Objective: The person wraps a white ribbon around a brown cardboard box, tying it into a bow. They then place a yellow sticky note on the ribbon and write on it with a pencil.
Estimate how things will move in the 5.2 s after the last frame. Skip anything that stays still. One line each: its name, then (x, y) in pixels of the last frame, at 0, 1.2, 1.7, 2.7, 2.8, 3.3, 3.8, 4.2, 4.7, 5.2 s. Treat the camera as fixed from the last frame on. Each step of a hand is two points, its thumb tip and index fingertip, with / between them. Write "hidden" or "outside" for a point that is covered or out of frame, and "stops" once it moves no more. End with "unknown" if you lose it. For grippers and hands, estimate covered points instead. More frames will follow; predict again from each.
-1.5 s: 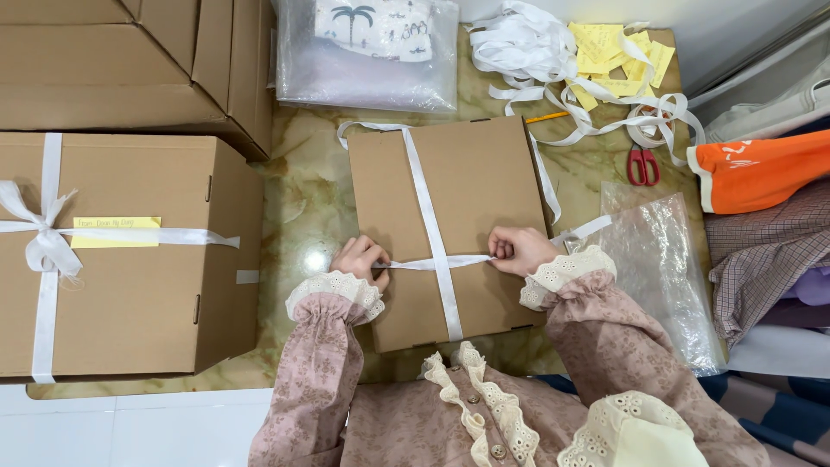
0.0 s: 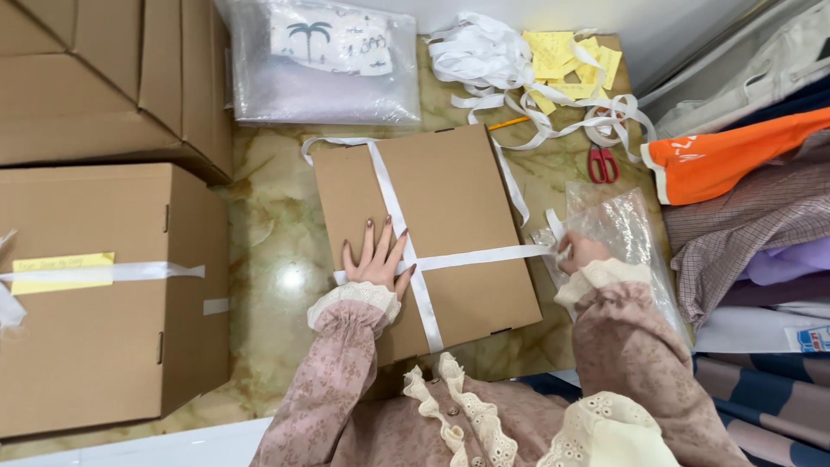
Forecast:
left hand: (414, 265)/(406, 231) (413, 265)/(405, 232) (414, 266)/(407, 233) (388, 201)/(393, 183) (398, 209)/(406, 207) (388, 224)/(399, 232) (389, 226)/(395, 246) (405, 231)/(407, 239) (396, 224)/(388, 228) (404, 229)/(395, 231)
right hand: (560, 265)/(563, 253) (573, 142)/(574, 145) (614, 94)/(609, 83) (435, 212)/(419, 225) (430, 217)/(417, 227) (446, 201)/(419, 194) (464, 207)/(443, 196) (429, 227)/(412, 207) (425, 217)/(422, 221) (428, 213)/(429, 216)

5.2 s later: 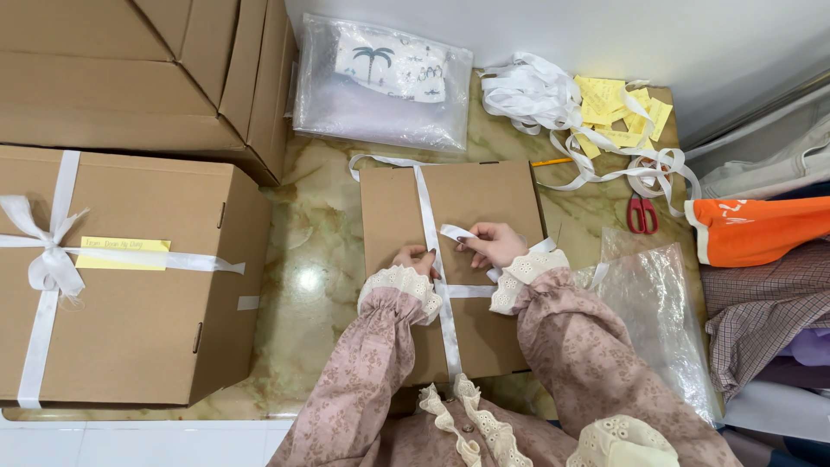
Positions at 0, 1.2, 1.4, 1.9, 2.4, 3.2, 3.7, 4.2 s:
left hand: (437, 252)/(428, 253) (410, 258)/(409, 263) (415, 249)/(411, 254) (384, 241)/(386, 243) (306, 238)/(309, 241) (248, 240)/(254, 245) (246, 236)/(246, 241) (254, 231)/(256, 242)
right hand: (464, 240)/(464, 244) (436, 256)/(430, 257) (435, 256)/(428, 257) (452, 243)/(443, 235) (452, 232)/(448, 224) (424, 246)/(414, 229) (517, 229)/(512, 217) (570, 301)/(550, 322)

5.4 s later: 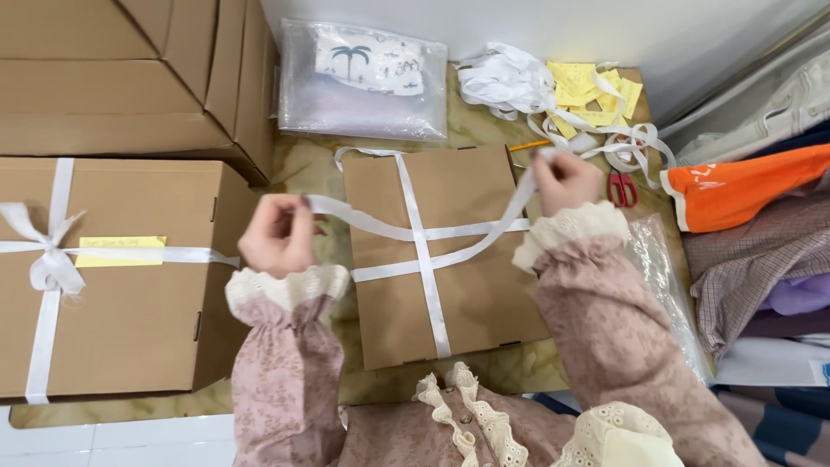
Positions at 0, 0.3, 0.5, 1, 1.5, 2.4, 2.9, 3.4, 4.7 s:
left hand: (305, 204)/(309, 206) (348, 228)/(353, 236) (340, 271)/(336, 272) (360, 254)/(343, 236) (379, 252)/(368, 246) (386, 249)/(386, 264) (390, 240)/(390, 246) (402, 244)/(402, 236) (395, 238)/(394, 264)
right hand: (530, 157)/(532, 177) (420, 145)/(431, 161) (382, 151)/(397, 169) (359, 170)/(364, 186) (369, 171)/(377, 188) (367, 173)/(377, 191) (359, 188)/(369, 205) (355, 181)/(361, 197) (412, 257)/(398, 241)

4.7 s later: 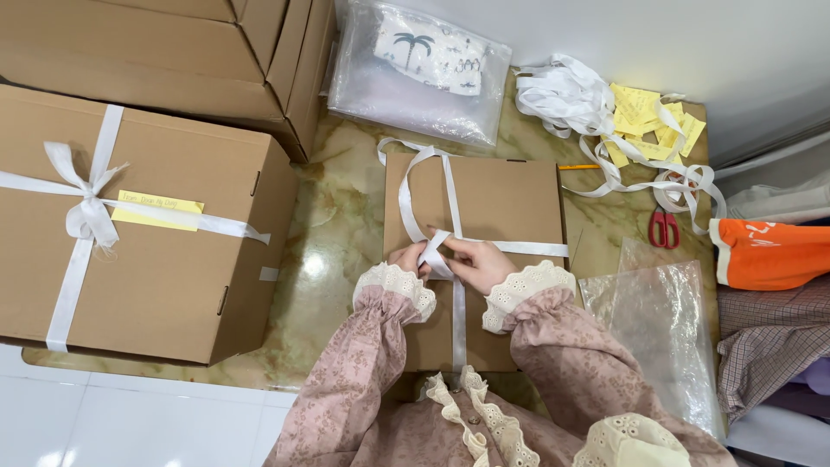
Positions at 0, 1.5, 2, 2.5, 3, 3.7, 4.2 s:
white ribbon length: (444, 257) (455, 249) (458, 251) (456, 250) (449, 250) (459, 236) (462, 245)
left hand: (428, 240)/(423, 266) (404, 276)/(404, 282) (389, 290)/(387, 297) (408, 274)/(404, 285) (425, 258)/(418, 263) (460, 238)/(463, 240) (460, 219)/(450, 237)
right hand: (445, 263)/(433, 245) (538, 195)/(548, 204) (552, 191)/(562, 196) (518, 203)/(523, 186) (438, 257)/(434, 246) (475, 238)/(467, 223) (492, 244)/(496, 234)

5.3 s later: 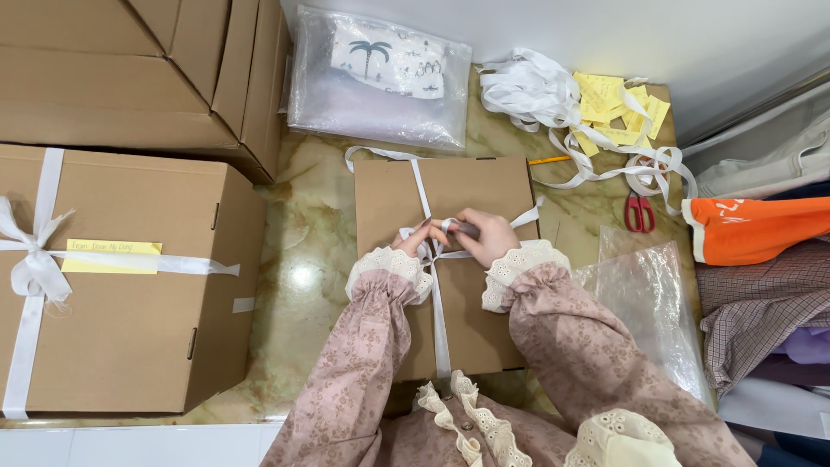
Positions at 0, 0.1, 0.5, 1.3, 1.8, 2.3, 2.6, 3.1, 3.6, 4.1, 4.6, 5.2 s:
white ribbon length: (436, 249) (436, 248) (439, 244) (437, 250) (442, 243) (449, 241) (449, 241) (451, 240) (448, 243) stops
left hand: (431, 222)/(436, 236) (432, 221)/(436, 233) (434, 217)/(452, 213) (403, 224)/(411, 255) (446, 227)/(443, 231) (446, 237)/(438, 236) (444, 241)/(439, 235) (448, 255)/(437, 248) (436, 246)/(438, 242) (439, 255)/(438, 259) (441, 249)/(437, 258) (408, 237)/(412, 250)
right hand: (457, 235)/(457, 224) (456, 236)/(455, 228) (446, 241)/(442, 242) (452, 232)/(450, 241) (443, 240)/(441, 249) (449, 252)/(451, 229) (446, 251)/(451, 237) (452, 236)/(451, 240) (448, 241)/(445, 245) (440, 232)/(436, 230) (448, 247)/(456, 251) (466, 255)/(469, 263)

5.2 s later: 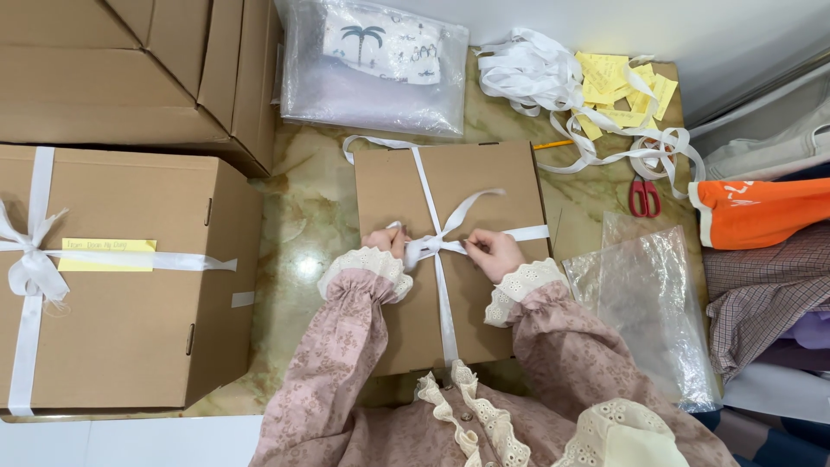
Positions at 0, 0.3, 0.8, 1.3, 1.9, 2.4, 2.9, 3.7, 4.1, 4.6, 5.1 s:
small brown cardboard box: (456, 256) (456, 256) (456, 256) (452, 255) (404, 252) (404, 269) (451, 268) stops
white ribbon length: (436, 243) (438, 244) (438, 246) (473, 240) stops
left hand: (405, 229)/(410, 242) (392, 239)/(392, 248) (383, 230)/(384, 233) (370, 306)/(353, 318) (307, 315)/(273, 329) (288, 284)/(275, 292) (354, 203)/(326, 200) (471, 179)/(452, 151) (472, 172)/(457, 150) (475, 166)/(462, 146) (476, 166)/(463, 147)
right hand: (464, 246)/(468, 254) (482, 247)/(486, 251) (497, 233)/(497, 236) (520, 252)/(544, 235) (508, 197)/(527, 174) (509, 211)/(523, 203) (557, 281)/(580, 269) (616, 159)/(616, 156) (627, 99)/(624, 101) (596, 95)/(603, 100) (593, 98)/(595, 98)

